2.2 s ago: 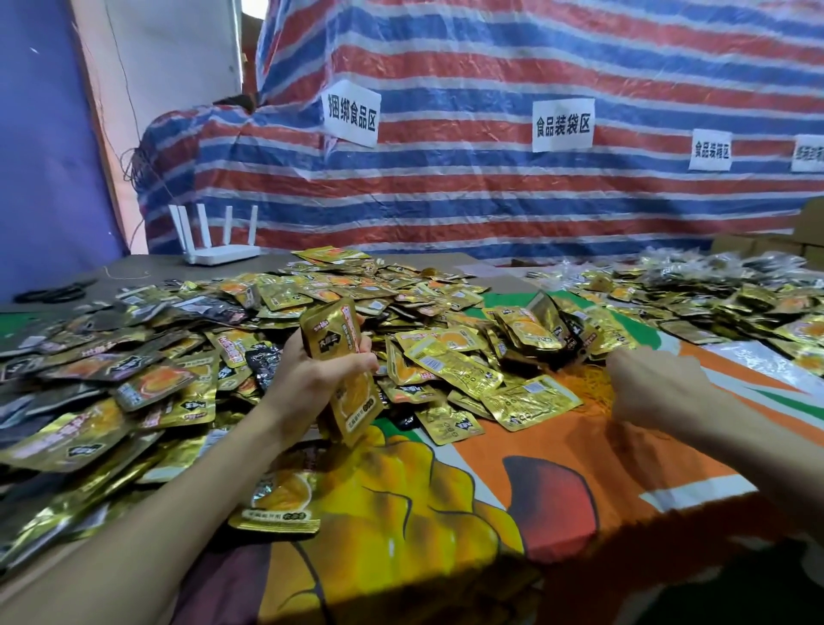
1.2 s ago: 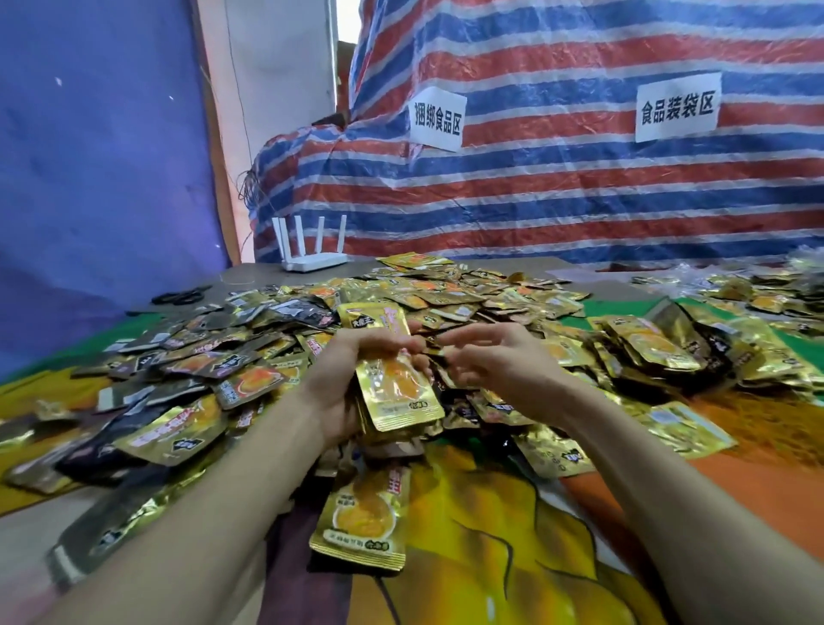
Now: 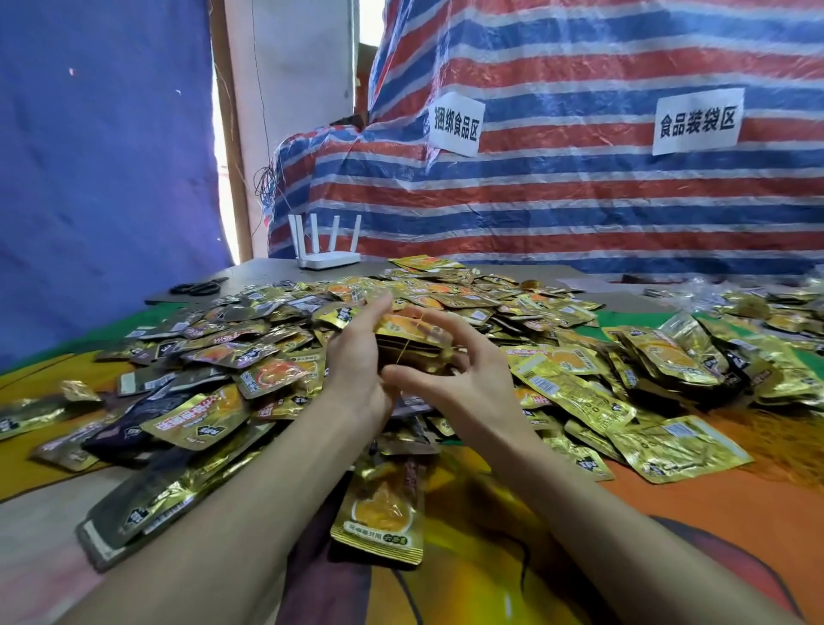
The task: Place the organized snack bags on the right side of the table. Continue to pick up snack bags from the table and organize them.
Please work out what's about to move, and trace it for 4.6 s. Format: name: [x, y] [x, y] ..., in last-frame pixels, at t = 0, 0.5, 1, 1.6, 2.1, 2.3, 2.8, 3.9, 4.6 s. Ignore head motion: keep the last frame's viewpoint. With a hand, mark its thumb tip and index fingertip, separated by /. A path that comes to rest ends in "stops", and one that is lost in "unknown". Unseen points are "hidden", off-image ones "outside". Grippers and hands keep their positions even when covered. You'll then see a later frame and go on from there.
stack of gold snack bags: [393, 332] [412, 340] [441, 335] [656, 341] [666, 340] stops
stack of gold and black snack bags: hidden hidden hidden hidden hidden [416, 390] [406, 365] [465, 312] [430, 301]
left hand: [400, 293]/[413, 309] [414, 307]/[440, 319] [473, 322]/[472, 331] [470, 346]/[481, 326] [436, 390]/[404, 336] [430, 428]/[399, 362] [381, 361]/[387, 345] [384, 350]/[413, 334] [355, 282]/[371, 294]
right hand: [385, 374]/[406, 305] [407, 378]/[430, 326] [434, 385]/[459, 318] [643, 337]/[672, 324] [463, 368]/[478, 329] [430, 424]/[425, 347] [432, 358]/[429, 353] [492, 312]/[475, 320] [487, 304]/[482, 305]

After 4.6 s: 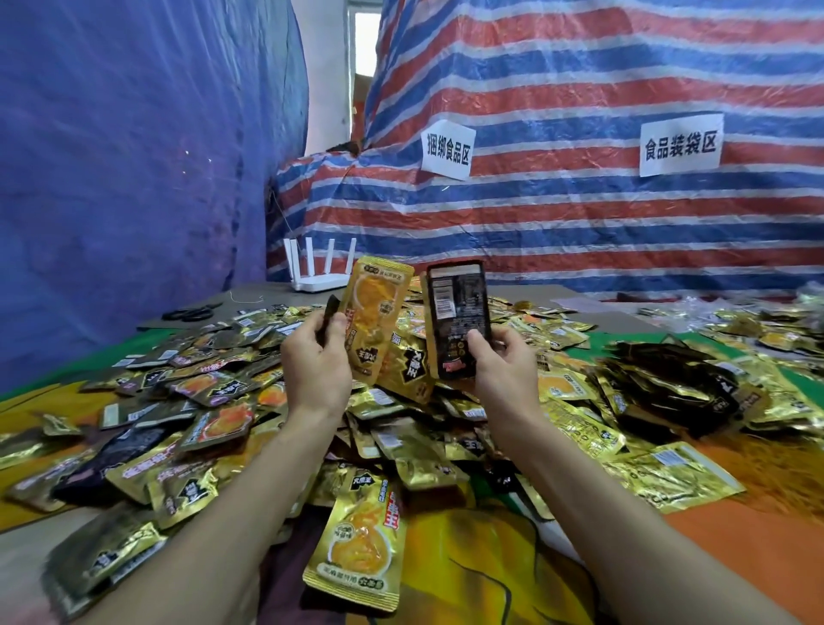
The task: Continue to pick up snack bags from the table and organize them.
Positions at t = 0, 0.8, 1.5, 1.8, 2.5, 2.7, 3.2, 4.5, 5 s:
stack of gold and black snack bags: [412, 329] [405, 344] [411, 384] [422, 394] [425, 388] [434, 380] [457, 401] [393, 382] [372, 379]
left hand: [337, 311]/[353, 323] [393, 333]/[359, 328] [418, 388]/[415, 342] [452, 393]/[428, 355] [450, 405]/[441, 362] [459, 407]/[462, 370] [473, 430]/[482, 387] [419, 385]/[427, 379] [408, 372]/[422, 350]
right hand: [470, 331]/[465, 331] [417, 363]/[416, 337] [423, 359]/[414, 352] [442, 340]/[428, 357] [434, 320]/[436, 326] [460, 327]/[465, 331] [794, 476]/[756, 486] [430, 358]/[431, 349] [442, 358]/[440, 370]

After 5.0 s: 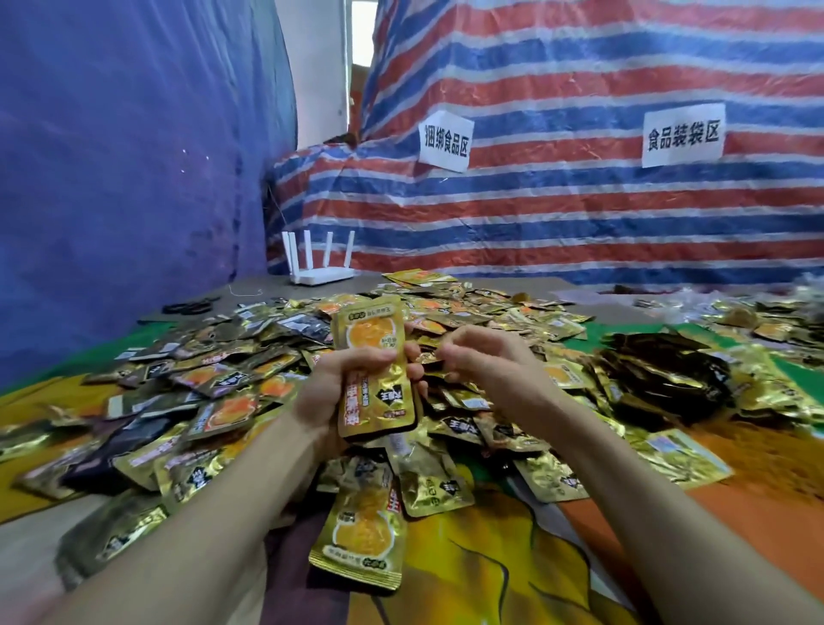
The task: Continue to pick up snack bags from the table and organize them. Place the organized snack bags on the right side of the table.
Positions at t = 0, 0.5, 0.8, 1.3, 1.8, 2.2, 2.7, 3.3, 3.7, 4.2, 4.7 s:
stack of gold and black snack bags: [375, 367] [386, 367] [344, 350] [375, 349] [386, 352] [457, 330] [615, 351] [603, 366] stops
stack of gold snack bags: hidden hidden hidden hidden hidden hidden hidden hidden [403, 365] [426, 371] [439, 351]
yellow rubber band: [442, 345] [452, 338] [411, 355] [390, 354] hidden hidden hidden hidden hidden hidden hidden
left hand: [410, 361]/[423, 340] [416, 367]/[435, 357] [374, 332]/[369, 340] [399, 328]/[420, 332] [418, 337]/[435, 347] [445, 347]/[440, 349] [414, 356]/[420, 352] [381, 393]/[367, 368] [391, 393]/[371, 349] [407, 369]/[410, 348] [439, 370]/[399, 309]
right hand: [443, 348]/[441, 359] [448, 346]/[437, 303] [391, 389]/[404, 326] [375, 396]/[395, 327] [382, 406]/[406, 331] [439, 375]/[484, 323] [579, 371]/[597, 347] [436, 384]/[427, 335] [437, 365]/[425, 349] [444, 359]/[439, 340] [465, 314]/[465, 303]

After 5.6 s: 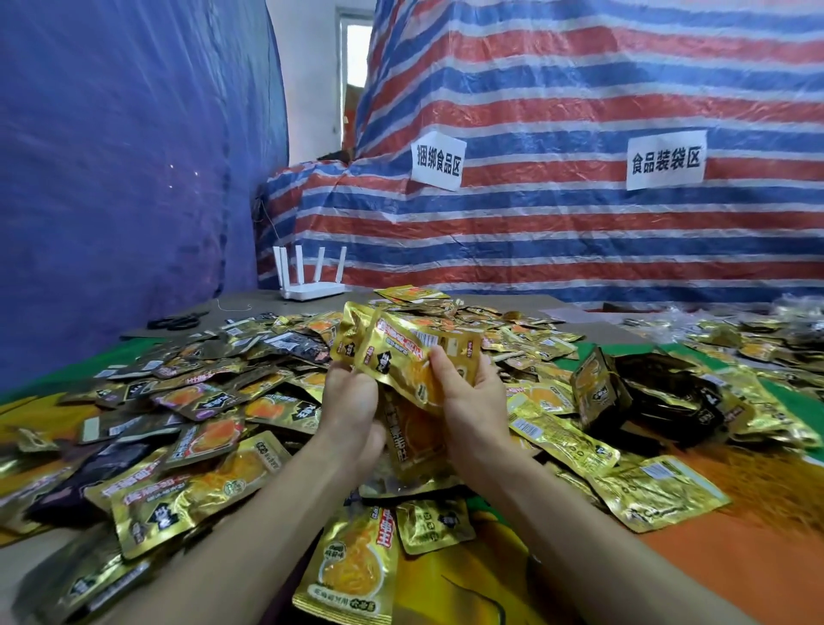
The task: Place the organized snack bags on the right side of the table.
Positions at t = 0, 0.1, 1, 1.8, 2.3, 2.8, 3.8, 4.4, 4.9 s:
stack of gold snack bags: [406, 374] [402, 375] [385, 365] [401, 392] [399, 384] [353, 380] [403, 402] [422, 409] [408, 412]
gold snack bag with barcode: [412, 479] [412, 479] [412, 479] [412, 479] [412, 479] [410, 476] [421, 413] hidden hidden
left hand: [382, 368]/[396, 342] [378, 369]/[395, 347] [410, 365]/[403, 360] [435, 397]/[423, 361] [417, 408]/[402, 315] [383, 385]/[352, 303] [429, 413]/[421, 315] [467, 418]/[462, 366] [446, 411]/[441, 349]
right hand: [429, 344]/[430, 348] [426, 348]/[426, 350] [413, 366]/[418, 327] [434, 395]/[424, 330] [423, 369]/[415, 338] [432, 480]/[412, 458] [445, 419]/[428, 427] [764, 482]/[766, 481] [776, 422]/[771, 432]

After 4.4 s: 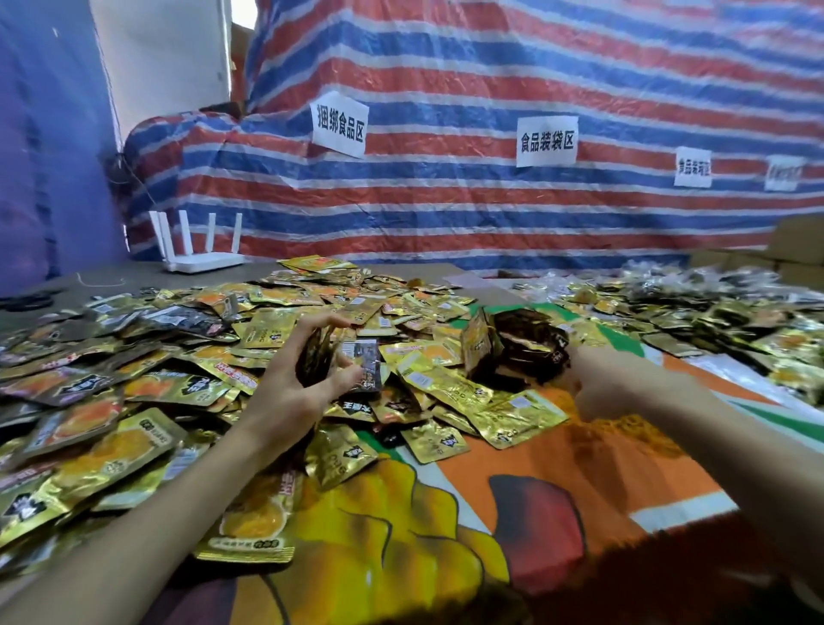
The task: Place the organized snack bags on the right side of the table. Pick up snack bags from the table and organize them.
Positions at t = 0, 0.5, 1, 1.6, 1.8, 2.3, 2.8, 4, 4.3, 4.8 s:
stack of gold snack bags: [318, 367] [305, 372] [277, 370] [265, 373] [264, 370] [255, 355] [239, 347] [413, 306] [448, 324] [442, 344]
yellow rubber band: hidden hidden [317, 329] [343, 346] [342, 327] [317, 352] [258, 353] hidden hidden hidden
left hand: [361, 372]/[355, 325] [342, 367]/[335, 311] [313, 361]/[327, 340] [291, 351]/[309, 344] [292, 349]/[312, 341] [267, 316]/[274, 326] [222, 293]/[208, 325] [312, 319]/[308, 318] [309, 339]/[307, 333] [286, 417]/[302, 341]
right hand: [587, 399]/[587, 398] [596, 354]/[592, 362] [323, 321]/[324, 330] [367, 323]/[365, 327] [357, 327]/[350, 313] [302, 363]/[305, 316] [237, 390]/[256, 315] [419, 314]/[428, 295] [444, 338]/[459, 331] [341, 391]/[316, 338]

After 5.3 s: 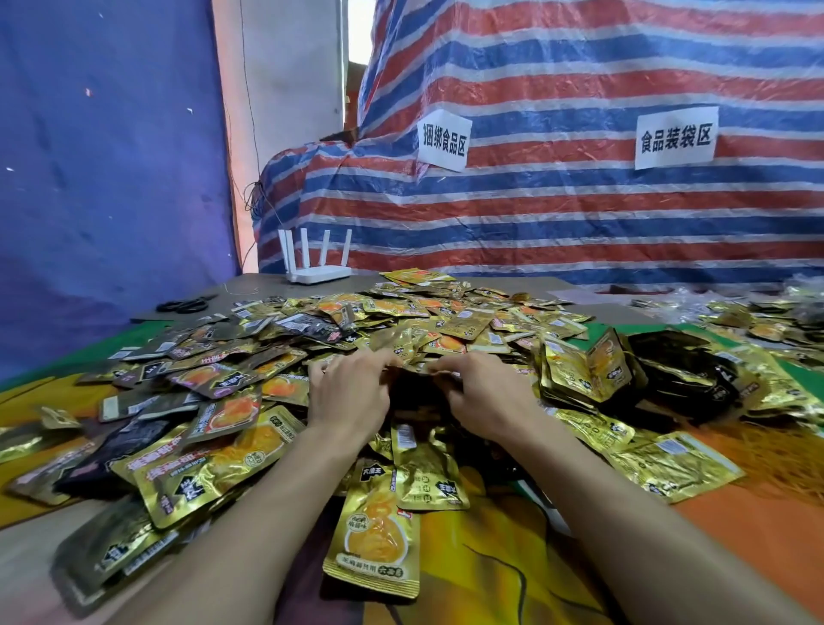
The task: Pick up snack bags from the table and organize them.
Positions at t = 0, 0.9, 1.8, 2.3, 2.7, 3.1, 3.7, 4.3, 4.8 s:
stack of gold snack bags: [418, 374] [368, 311] [424, 342] [427, 336] [457, 341] [449, 366] [438, 395] [419, 386] [420, 387]
gold snack bag with orange picture: hidden [440, 380] [419, 467] stops
left hand: [378, 372]/[402, 348] [327, 300]/[316, 294] [399, 349]/[388, 327] [413, 366]/[394, 332] [446, 374]/[435, 344] [451, 382]/[444, 342] [457, 405]/[458, 380] [459, 399]/[441, 372] [456, 399]/[448, 383]
right hand: [444, 381]/[422, 359] [474, 325]/[476, 326] [436, 378]/[443, 321] [450, 343]/[467, 306] [444, 332]/[454, 314] [432, 361]/[435, 329] [451, 326]/[434, 345] [698, 425]/[703, 428] [803, 451]/[812, 446]

